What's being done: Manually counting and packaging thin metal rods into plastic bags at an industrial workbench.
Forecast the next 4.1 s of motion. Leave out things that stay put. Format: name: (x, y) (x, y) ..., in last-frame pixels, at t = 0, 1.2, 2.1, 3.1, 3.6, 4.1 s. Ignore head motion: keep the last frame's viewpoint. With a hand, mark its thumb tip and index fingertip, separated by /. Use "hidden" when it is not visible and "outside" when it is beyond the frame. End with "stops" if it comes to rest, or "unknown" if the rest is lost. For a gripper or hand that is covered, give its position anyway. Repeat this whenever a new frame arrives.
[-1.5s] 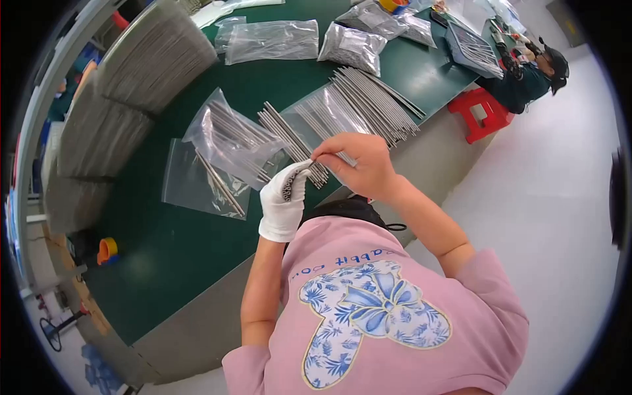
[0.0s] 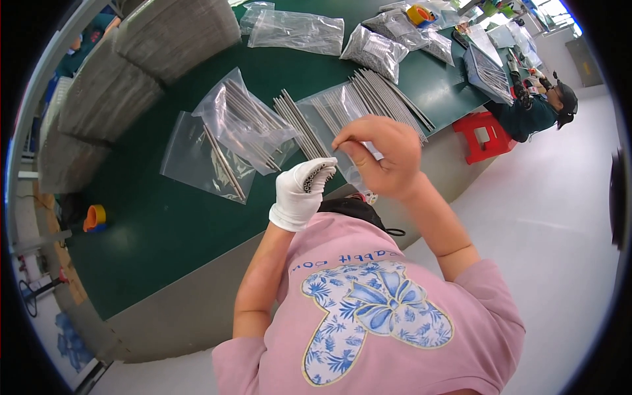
bundle of thin metal rods: (316, 177) (288, 171) (304, 178) (307, 182) stops
thin metal rod: (334, 151) (392, 106) hidden hidden hidden hidden
left hand: (328, 172)/(330, 161) (301, 163)/(300, 148) (321, 171)/(317, 157) (323, 172)/(320, 163) (325, 175)/(324, 161) (326, 172)/(325, 155)
right hand: (346, 143)/(344, 138) (412, 127)/(411, 129) (327, 157)/(323, 152) (324, 169)/(321, 165) stops

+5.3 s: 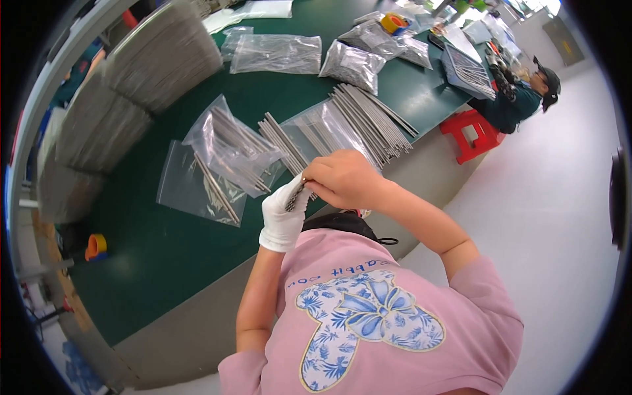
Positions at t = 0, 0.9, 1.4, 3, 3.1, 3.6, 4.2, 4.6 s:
bundle of thin metal rods: (294, 198) (282, 197) (292, 194) (307, 202) (309, 201) (280, 205) (278, 198) (289, 191)
thin metal rod: (302, 184) (365, 129) hidden hidden hidden hidden hidden hidden
thin metal rod: hidden hidden (318, 169) hidden hidden (344, 181) (300, 150) (293, 143)
left hand: (309, 189)/(306, 172) (298, 188)/(296, 172) (307, 185)/(305, 171) (320, 192)/(318, 175) (320, 193)/(320, 175) (298, 191)/(295, 181) (294, 186)/(288, 169) (302, 183)/(297, 168)
right hand: (313, 185)/(309, 179) (392, 154)/(390, 156) (333, 157)/(330, 150) (322, 187)/(328, 189) (321, 188)/(327, 191) (394, 164)/(390, 173) (320, 187)/(325, 188) (313, 172)/(305, 171)

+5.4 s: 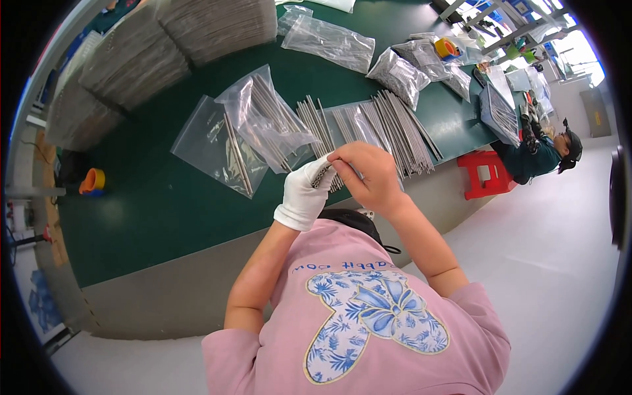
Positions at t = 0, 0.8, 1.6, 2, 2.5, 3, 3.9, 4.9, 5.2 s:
bundle of thin metal rods: (320, 176) (325, 177) (326, 176) (319, 184) (314, 176) (300, 175) (314, 177) (317, 180) (316, 175)
thin metal rod: hidden hidden hidden hidden (443, 104) (420, 117) hidden hidden hidden
left hand: (334, 170)/(334, 156) (337, 172)/(340, 155) (337, 175)/(340, 155) (330, 180)/(336, 166) (333, 170)/(335, 163) (318, 166)/(322, 158) (329, 170)/(329, 159) stops
right hand: (338, 162)/(335, 159) (341, 164)/(340, 162) (343, 162)/(342, 160) (338, 182)/(338, 176) (503, 94)/(503, 87) (436, 124)/(437, 123) (332, 164)/(332, 162) stops

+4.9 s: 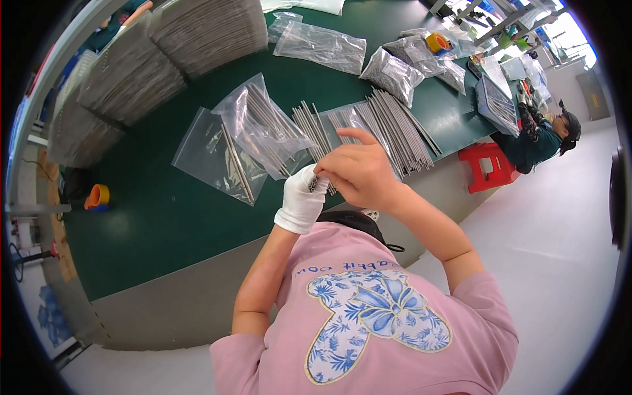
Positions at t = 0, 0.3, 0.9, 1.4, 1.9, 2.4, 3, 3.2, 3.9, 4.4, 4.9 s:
bundle of thin metal rods: (314, 184) (313, 179) (319, 179) (297, 171) (293, 180) (302, 179) (313, 183) (312, 184) (308, 184) (291, 172) (293, 182)
thin metal rod: hidden hidden (426, 132) (398, 80) (387, 131) hidden hidden hidden hidden hidden hidden
thin metal rod: hidden hidden hidden hidden hidden hidden hidden hidden (320, 176) (402, 81) (401, 121)
left hand: (327, 177)/(328, 166) (326, 175)/(326, 165) (331, 171)/(331, 166) (311, 161)/(310, 158) (309, 165)/(308, 166) (313, 170)/(313, 162) (319, 175)/(319, 168) (320, 175)/(320, 168) (319, 175)/(320, 171) (304, 159)/(306, 163) (305, 166)/(310, 173)
right hand: (325, 169)/(323, 170) (329, 171)/(323, 168) (495, 106)/(507, 101) (407, 81)/(410, 80) (402, 160)/(404, 161) (321, 168)/(318, 163) (318, 176)/(316, 172) (319, 176)/(317, 173) (334, 168)/(335, 163) (429, 70)/(432, 68) (420, 148)/(421, 150)

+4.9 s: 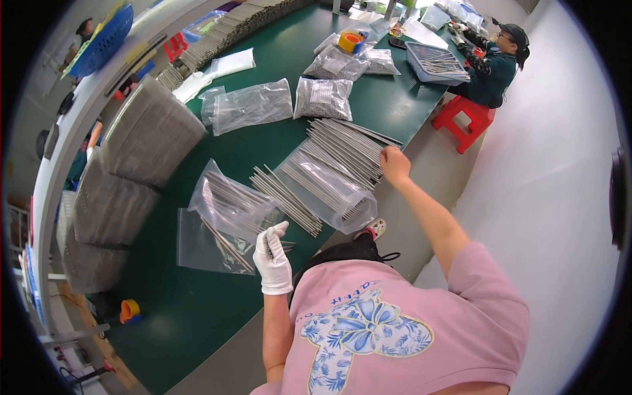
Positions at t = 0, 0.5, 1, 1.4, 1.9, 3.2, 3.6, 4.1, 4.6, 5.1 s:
bundle of thin metal rods: (269, 247) (276, 238) (282, 242) (287, 242) hidden (272, 246) (277, 238) (285, 244) stops
left hand: (272, 230)/(280, 233) (281, 223)/(286, 221) (285, 231)/(284, 224) (289, 231)/(287, 226) (290, 234)/(289, 226) (273, 229)/(283, 228) (283, 221)/(290, 221) (288, 230)/(287, 226) stops
right hand: (380, 151)/(382, 152) (306, 183)/(304, 177) (272, 239)/(270, 236) (276, 242)/(273, 240) (287, 245)/(287, 242) (381, 159)/(383, 160) (324, 176)/(320, 173) (277, 243)/(272, 241) stops

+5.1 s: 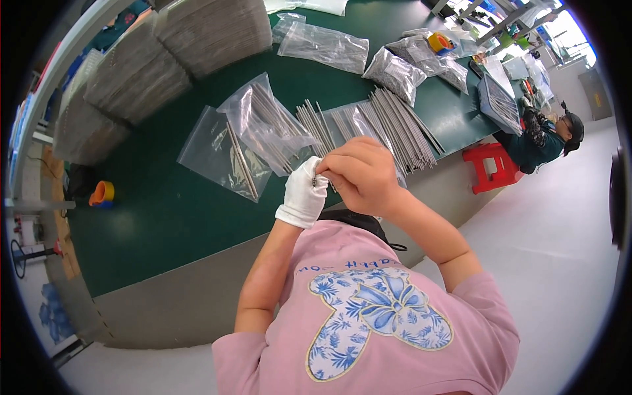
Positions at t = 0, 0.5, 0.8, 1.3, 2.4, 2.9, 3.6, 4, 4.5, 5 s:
bundle of thin metal rods: (315, 181) hidden hidden hidden (321, 179) (323, 178) (325, 176) (325, 175) (323, 178) (326, 171)
left hand: (322, 171)/(324, 167) (324, 173)/(325, 169) (329, 173)/(330, 167) (331, 174)/(332, 165) (332, 171)/(330, 169) (333, 173)/(332, 166) (336, 170)/(337, 163) (337, 169)/(338, 161) (336, 170)/(337, 159) (334, 172)/(336, 162)
right hand: (324, 174)/(324, 170) (322, 179)/(321, 176) (323, 181)/(320, 178) (325, 182)/(323, 179) (335, 171)/(330, 168) (328, 177)/(325, 174) (339, 166)/(335, 163) (336, 162)/(335, 159) (333, 166)/(333, 163) (336, 163)/(335, 157)

